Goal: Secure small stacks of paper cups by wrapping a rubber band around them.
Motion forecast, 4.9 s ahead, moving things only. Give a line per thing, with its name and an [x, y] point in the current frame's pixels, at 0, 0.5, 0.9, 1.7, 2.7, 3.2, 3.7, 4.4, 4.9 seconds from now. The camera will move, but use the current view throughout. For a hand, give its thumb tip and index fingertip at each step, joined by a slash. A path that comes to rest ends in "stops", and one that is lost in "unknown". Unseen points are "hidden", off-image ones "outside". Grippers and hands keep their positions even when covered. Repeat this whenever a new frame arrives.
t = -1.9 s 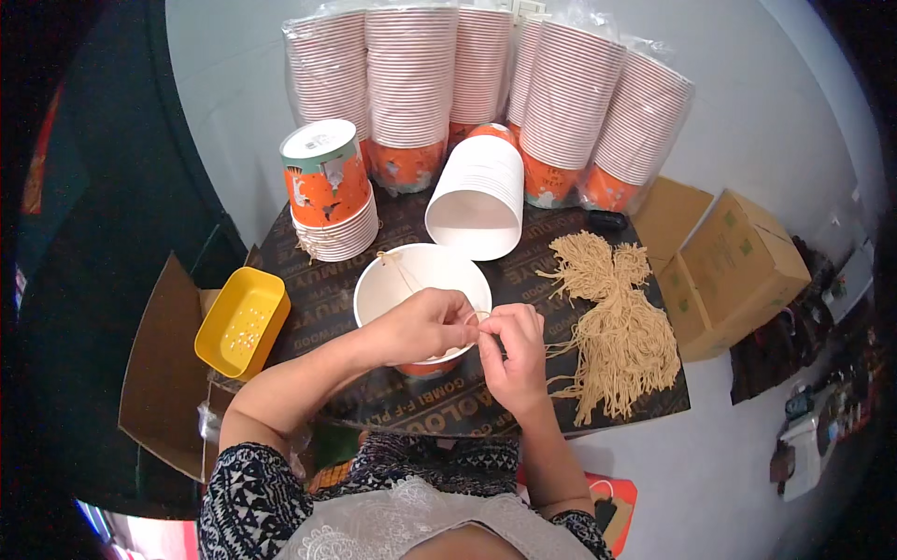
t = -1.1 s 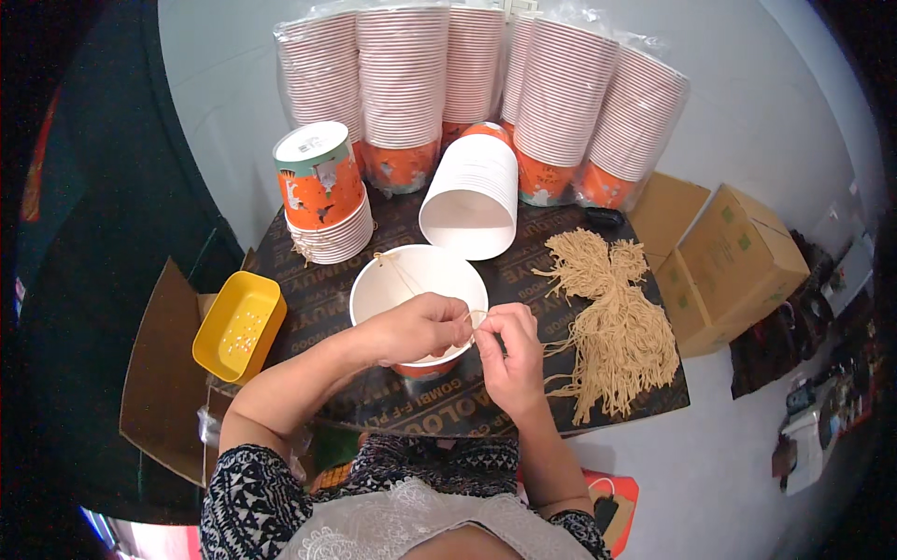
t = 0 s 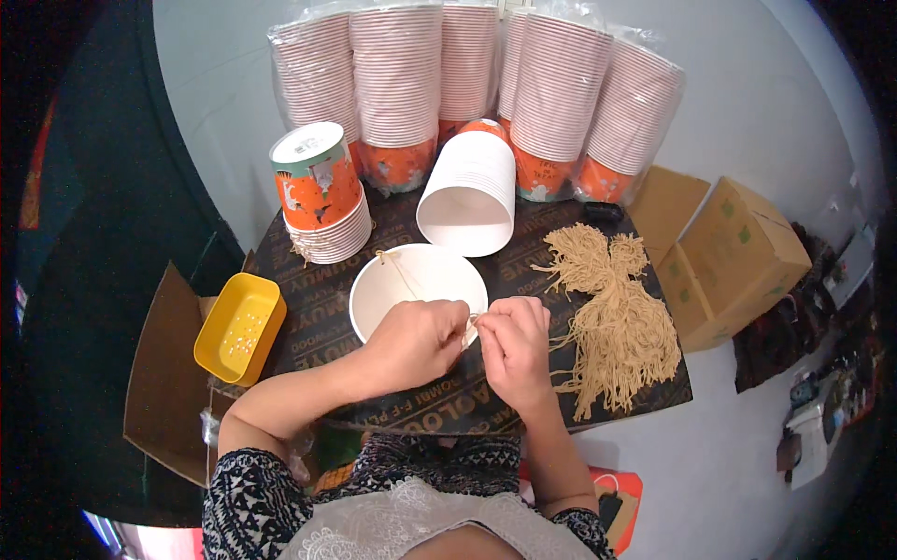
piece of tan twine: [471, 325] [470, 333] [466, 341] [458, 338] [454, 339] [444, 331] [456, 321] [455, 307] [454, 308]
left hand: [457, 339]/[454, 334] [463, 338]/[453, 336] [452, 317]/[443, 320] [444, 336]/[437, 333] [433, 350]/[429, 345] [435, 333]/[426, 332] [437, 346]/[432, 343] [444, 357]/[443, 352] [450, 345]/[445, 341]
right hand: [482, 329]/[480, 320] [475, 340]/[479, 331] [477, 357]/[476, 355] [483, 334]/[482, 332] [477, 331]/[477, 332] [451, 347]/[455, 340] [465, 344]/[470, 342] stops

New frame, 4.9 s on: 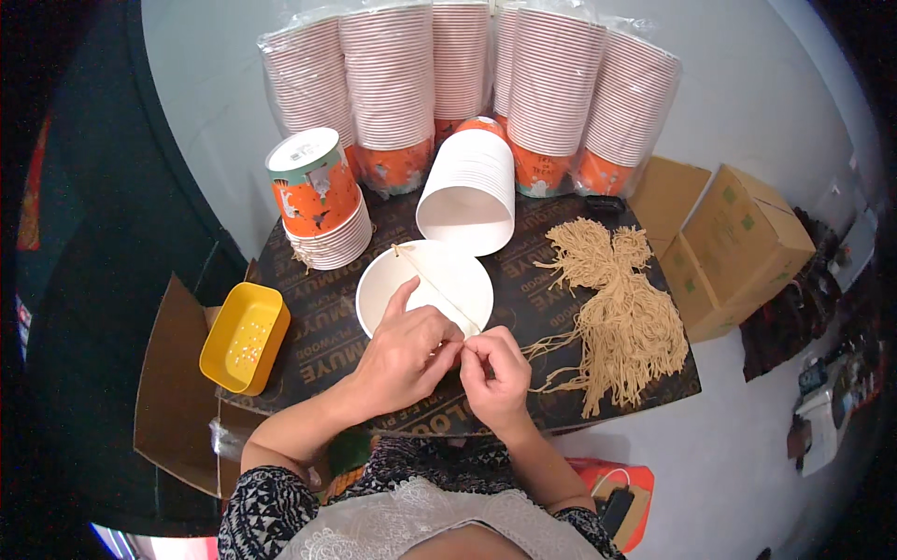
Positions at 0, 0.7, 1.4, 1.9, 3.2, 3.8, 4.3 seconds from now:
orange printed paper cup: [425, 297] [424, 295] [430, 299] [435, 299] [258, 128] [280, 151] [301, 166]
piece of tan twine: [457, 309] [456, 311] [477, 298] [495, 306] hidden hidden hidden
left hand: [454, 347]/[449, 343] [453, 353]/[458, 342] [438, 362]/[433, 362] [392, 318]/[374, 299] [323, 126]/[316, 117] [369, 153]/[356, 121] [336, 165]/[323, 142]
right hand: [467, 347]/[469, 345] [467, 343]/[461, 346] [499, 318]/[501, 324] [487, 337]/[492, 341] [525, 376]/[515, 374] [520, 379]/[514, 378] [518, 372]/[509, 372]

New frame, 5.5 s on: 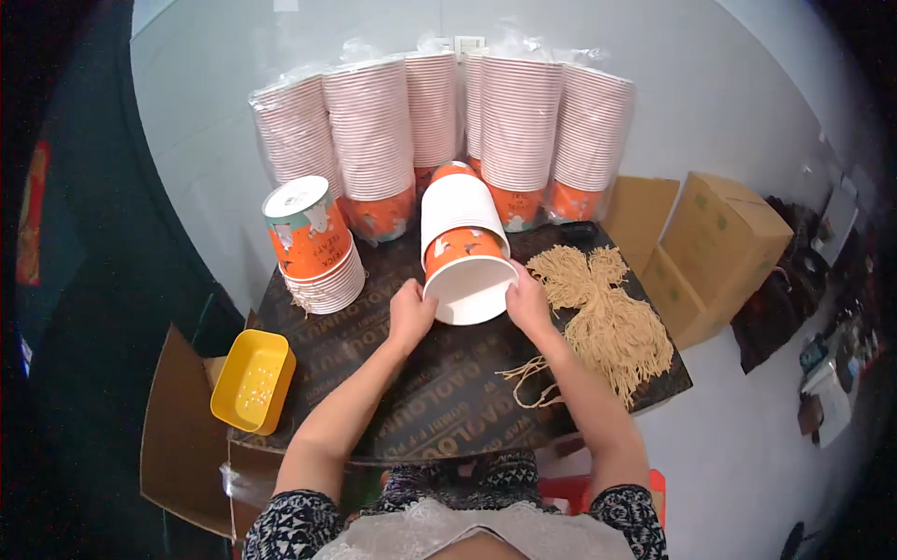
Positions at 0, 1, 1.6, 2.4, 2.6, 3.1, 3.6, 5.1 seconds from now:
orange printed paper cup: [468, 277] [437, 361] [432, 348] [432, 336] [431, 338] [429, 338] [442, 337] [440, 341]
left hand: [427, 298]/[418, 301] [425, 364]/[429, 323] [425, 348]/[421, 312] [432, 314]/[427, 290] [430, 316]/[427, 293] [436, 383]/[432, 372] [431, 391]/[424, 382] [246, 368]/[242, 368]
right hand: [508, 282]/[508, 264] [492, 315]/[484, 304] [488, 382]/[473, 389] [467, 377]/[462, 367] [463, 376]/[458, 363] [446, 388]/[445, 376] [434, 399]/[436, 390] [461, 399]/[468, 397]

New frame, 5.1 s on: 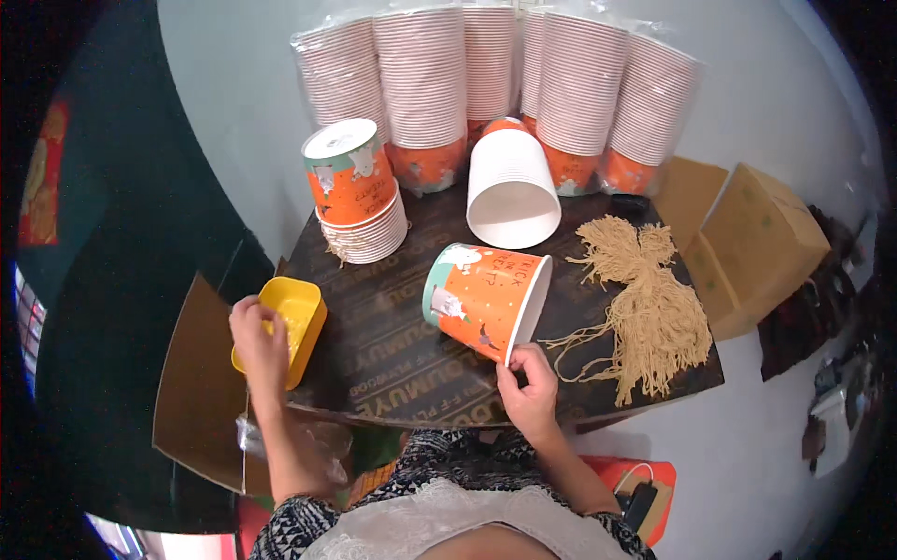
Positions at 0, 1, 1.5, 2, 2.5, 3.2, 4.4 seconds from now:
orange printed paper cup: [486, 301] [476, 319] [462, 320] [451, 325] [457, 326] [457, 323] [437, 303]
left hand: [274, 317]/[269, 317] [496, 364]/[475, 268] [472, 361]/[467, 319] [475, 361]/[471, 343] [481, 368]/[477, 356] [470, 364]/[466, 361] [278, 306]/[277, 298]
right hand: [500, 365]/[508, 363] [528, 358]/[517, 342] [508, 362]/[502, 361] [501, 368]/[493, 359] [491, 370]/[484, 354] [480, 380]/[484, 371] [536, 337]/[540, 335]

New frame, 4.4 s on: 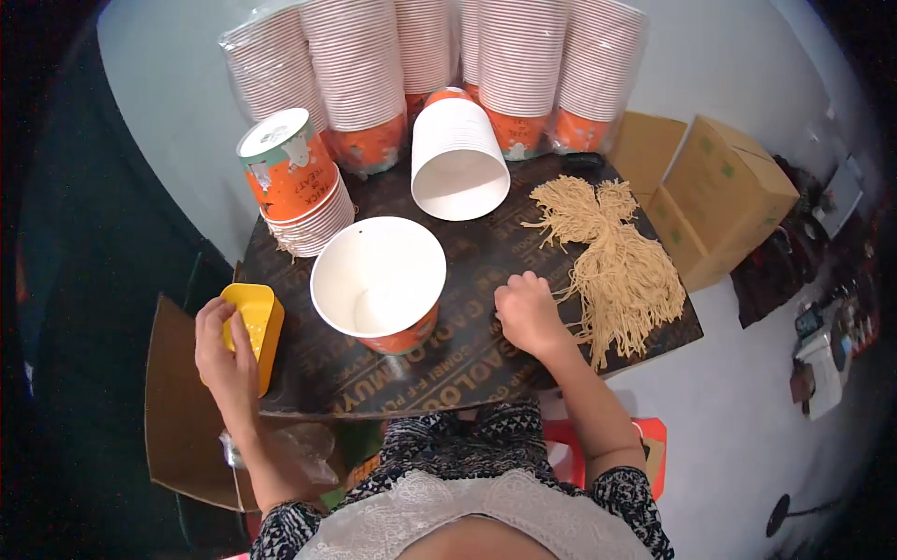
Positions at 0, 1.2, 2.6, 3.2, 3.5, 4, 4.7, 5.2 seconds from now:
piece of tan twine: [563, 294] [513, 339] [435, 347] [431, 343] [426, 339] [428, 333] [450, 312] [448, 294]
left hand: [231, 315]/[230, 307] [442, 380]/[438, 380] [383, 361]/[377, 342] [359, 335]/[358, 320] [399, 339]/[420, 312] [410, 322]/[400, 327] [439, 322]/[431, 324] [440, 313]/[439, 313]
right hand: [501, 309]/[504, 307] [444, 365]/[433, 326] [439, 354]/[449, 364] [429, 349]/[441, 357] [425, 344]/[435, 348] [433, 339]/[438, 338] [473, 332]/[470, 332] [461, 310]/[462, 295]

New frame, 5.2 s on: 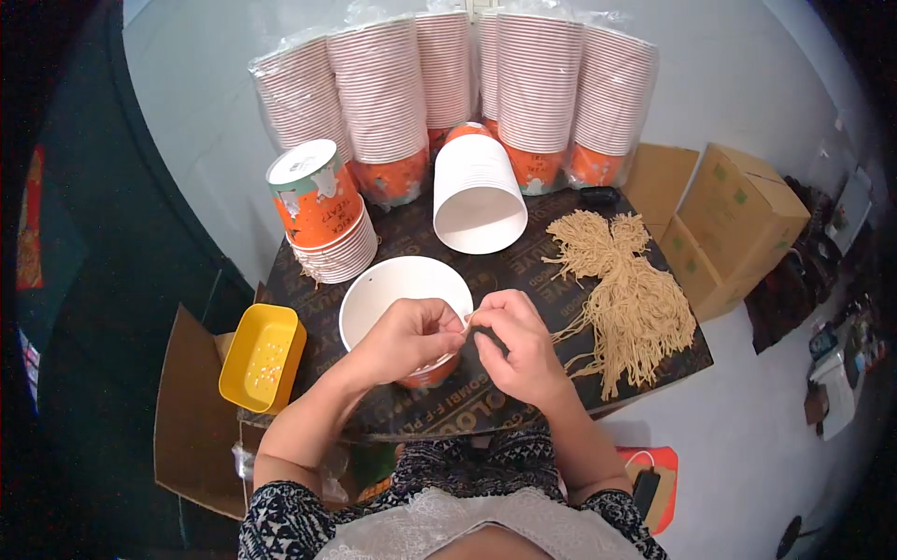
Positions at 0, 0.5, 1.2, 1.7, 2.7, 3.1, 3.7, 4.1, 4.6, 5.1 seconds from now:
orange printed paper cup: [406, 312] [413, 310] [419, 316] [422, 313] [436, 305] [442, 304] [442, 304] [439, 304] [451, 306] [450, 309]
piece of tan twine: [467, 323] [469, 327] [471, 333] [469, 340] [482, 330] [484, 328] [489, 327] [480, 343] stops
left hand: [459, 341]/[458, 341] [461, 334]/[456, 333] [463, 352]/[458, 345] [462, 346]/[460, 334] [474, 345]/[472, 337] [474, 342]/[471, 334] [470, 329]/[470, 325] [466, 315]/[463, 314] [468, 356]/[469, 342] [480, 349]/[479, 340]
right hand: [479, 339]/[480, 325] [477, 337]/[484, 329] [480, 336]/[478, 326] [480, 335]/[473, 322] [489, 334]/[475, 331] [492, 334]/[482, 325] [484, 349]/[490, 347] [483, 364]/[492, 365] [500, 338]/[500, 336] [494, 338]/[492, 333]

